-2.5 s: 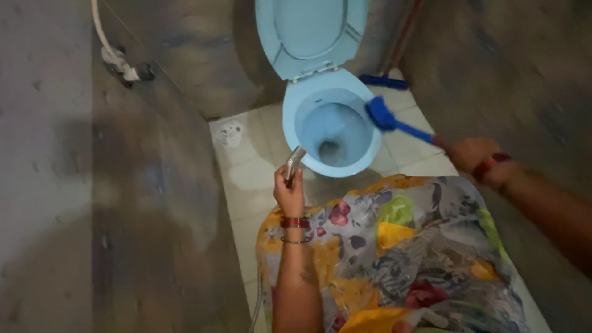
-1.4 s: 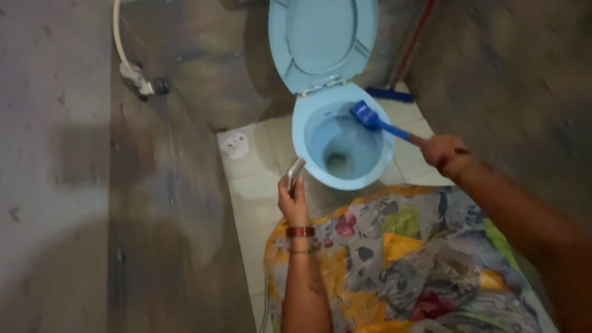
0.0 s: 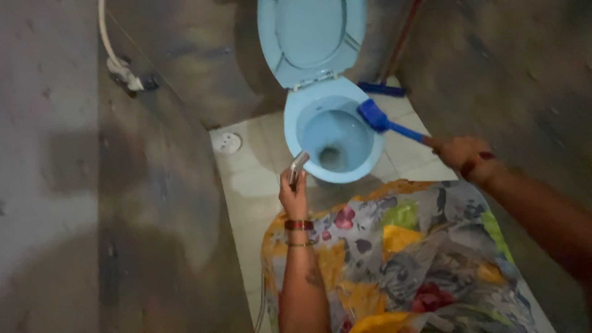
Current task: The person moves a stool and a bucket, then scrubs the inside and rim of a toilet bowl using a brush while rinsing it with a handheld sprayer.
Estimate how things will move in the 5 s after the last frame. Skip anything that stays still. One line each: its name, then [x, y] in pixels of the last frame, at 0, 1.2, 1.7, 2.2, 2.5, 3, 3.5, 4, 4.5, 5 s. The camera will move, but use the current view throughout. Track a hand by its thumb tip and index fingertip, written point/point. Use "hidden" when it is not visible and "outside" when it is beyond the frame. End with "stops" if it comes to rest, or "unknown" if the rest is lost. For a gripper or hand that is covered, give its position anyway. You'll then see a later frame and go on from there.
blue toilet brush: [394, 128] [383, 137] [341, 137] [362, 165] [386, 142] [387, 129] [386, 151] [341, 128] [322, 116] [321, 121]
right hand: [439, 151]/[429, 136] [419, 155]/[411, 141] [355, 151]/[354, 150] [409, 180]/[395, 169] [416, 135]/[416, 134] [421, 127]/[411, 122] [419, 162]/[403, 155] [366, 150]/[365, 141] [366, 136]/[349, 123] [372, 144]/[351, 130]

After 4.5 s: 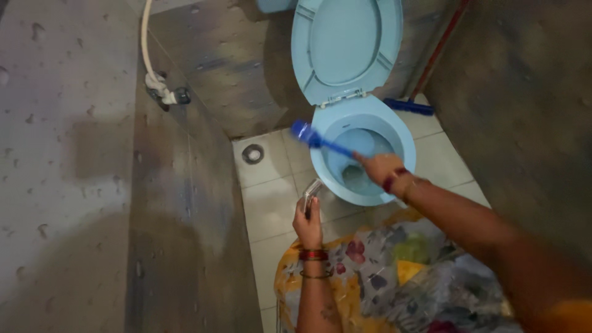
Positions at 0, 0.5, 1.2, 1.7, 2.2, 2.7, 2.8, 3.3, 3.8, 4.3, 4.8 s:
blue toilet brush: [329, 145] [328, 150] [409, 166] [332, 177] [385, 133] [350, 191] [339, 177] [333, 173] [328, 165] [400, 138] [358, 198]
chrome handheld sprayer: [311, 193] [301, 200] [310, 203] [308, 202] [299, 206] [304, 202] [303, 201] [305, 202] [312, 203] [308, 202] [310, 197]
left hand: [314, 200]/[310, 196] [305, 208]/[302, 204] [315, 208]/[306, 201] [314, 203]/[308, 204] [307, 207]/[290, 199] [315, 203]/[296, 196] [313, 202]/[296, 196] [313, 204]/[301, 200] [320, 205]/[308, 201] [315, 204]/[301, 199] [317, 200]/[304, 196]
right hand: [373, 163]/[355, 151] [379, 171]/[358, 158] [454, 193]/[437, 175] [374, 203]/[360, 188] [417, 154]/[403, 132] [400, 216]/[380, 197] [378, 200]/[361, 183] [380, 201]/[364, 179] [375, 187]/[356, 172] [439, 157]/[421, 144] [413, 225]/[391, 203]

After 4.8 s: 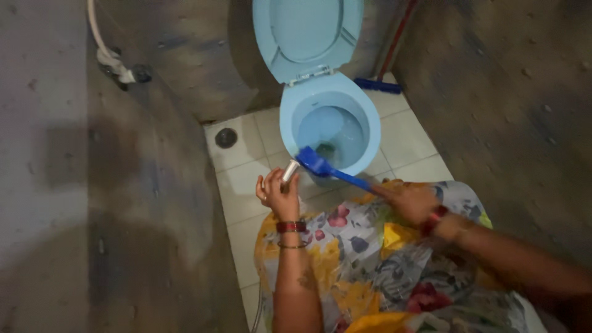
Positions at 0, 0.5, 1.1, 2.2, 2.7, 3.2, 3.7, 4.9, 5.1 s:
blue toilet brush: [339, 175] [367, 103] [326, 173] [331, 156] [328, 156] [315, 186] [336, 141] [327, 134] [379, 129]
chrome handheld sprayer: [290, 173] [288, 178] [298, 174] [299, 176] [296, 180] [302, 181] [302, 181] [300, 184] [299, 177]
left hand: [297, 176]/[283, 171] [295, 179]/[282, 175] [306, 177]/[292, 173] [307, 180]/[295, 175] [305, 183]/[293, 179] [309, 184]/[296, 178] [308, 184]/[298, 177] [306, 186]/[297, 178] [304, 182]/[294, 174]
right hand: [391, 203]/[371, 181] [396, 124]/[386, 111] [380, 195]/[357, 178] [368, 184]/[359, 167] [350, 178]/[350, 167] [341, 210]/[340, 196] [350, 175]/[354, 166] [359, 171]/[351, 154] [417, 162]/[402, 145]

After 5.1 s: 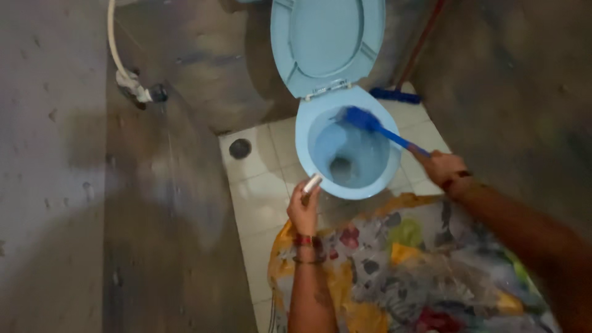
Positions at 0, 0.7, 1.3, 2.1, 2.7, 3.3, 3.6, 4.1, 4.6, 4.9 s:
blue toilet brush: [387, 133] [390, 147] [379, 139] [369, 162] [392, 167] [401, 143] [358, 175] [365, 105] [413, 154] [345, 173]
right hand: [428, 164]/[412, 148] [425, 178]/[417, 159] [411, 161]/[403, 145] [412, 183]/[402, 169] [438, 177]/[422, 169] [463, 162]/[445, 147] [407, 203]/[394, 190] [407, 124]/[391, 112] [474, 195]/[452, 169] [402, 203]/[377, 182]

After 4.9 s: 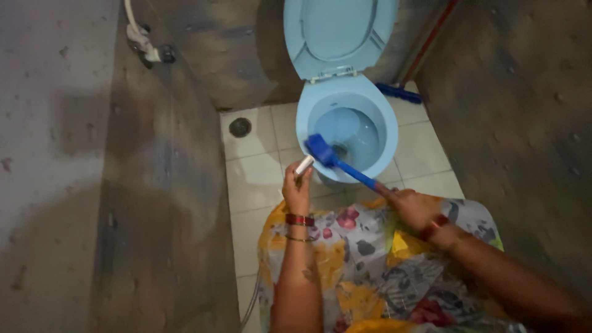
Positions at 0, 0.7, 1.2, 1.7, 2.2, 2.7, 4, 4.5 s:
blue toilet brush: [344, 166] [397, 122] [346, 170] [322, 133] [356, 172] [395, 116] [404, 115] [396, 119]
chrome handheld sprayer: [302, 167] [301, 168] [305, 166] [302, 168] [301, 164] [289, 165] [261, 167] [265, 163]
left hand: [309, 171]/[298, 164] [307, 171]/[298, 163] [313, 170]/[300, 163] [312, 172]/[299, 167] [308, 169]/[296, 163] [298, 166]/[280, 166] [269, 167]/[265, 167] [270, 158]/[269, 163]
right hand: [396, 203]/[374, 178] [432, 150]/[420, 136] [387, 205]/[377, 185] [363, 162]/[347, 145] [416, 212]/[396, 184] [420, 156]/[416, 136] [436, 156]/[436, 138] [435, 162]/[435, 141]

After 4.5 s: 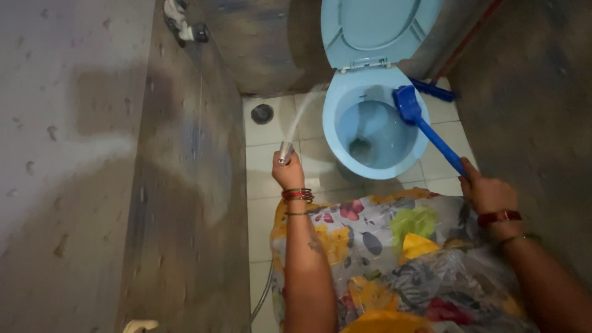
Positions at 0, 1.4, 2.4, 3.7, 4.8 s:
blue toilet brush: [426, 130] [359, 117] [360, 118] [354, 115] [349, 125]
chrome handheld sprayer: [285, 154] [261, 164] [245, 188] [302, 175] [305, 169]
left hand: [291, 151]/[288, 155] [266, 165]/[261, 165] [252, 190]/[247, 191] [297, 182]/[298, 174] [302, 176]/[299, 167]
right hand: [461, 180]/[464, 158] [391, 155]/[390, 136] [391, 155]/[389, 137] [384, 154]/[382, 134] [380, 164]/[376, 144]

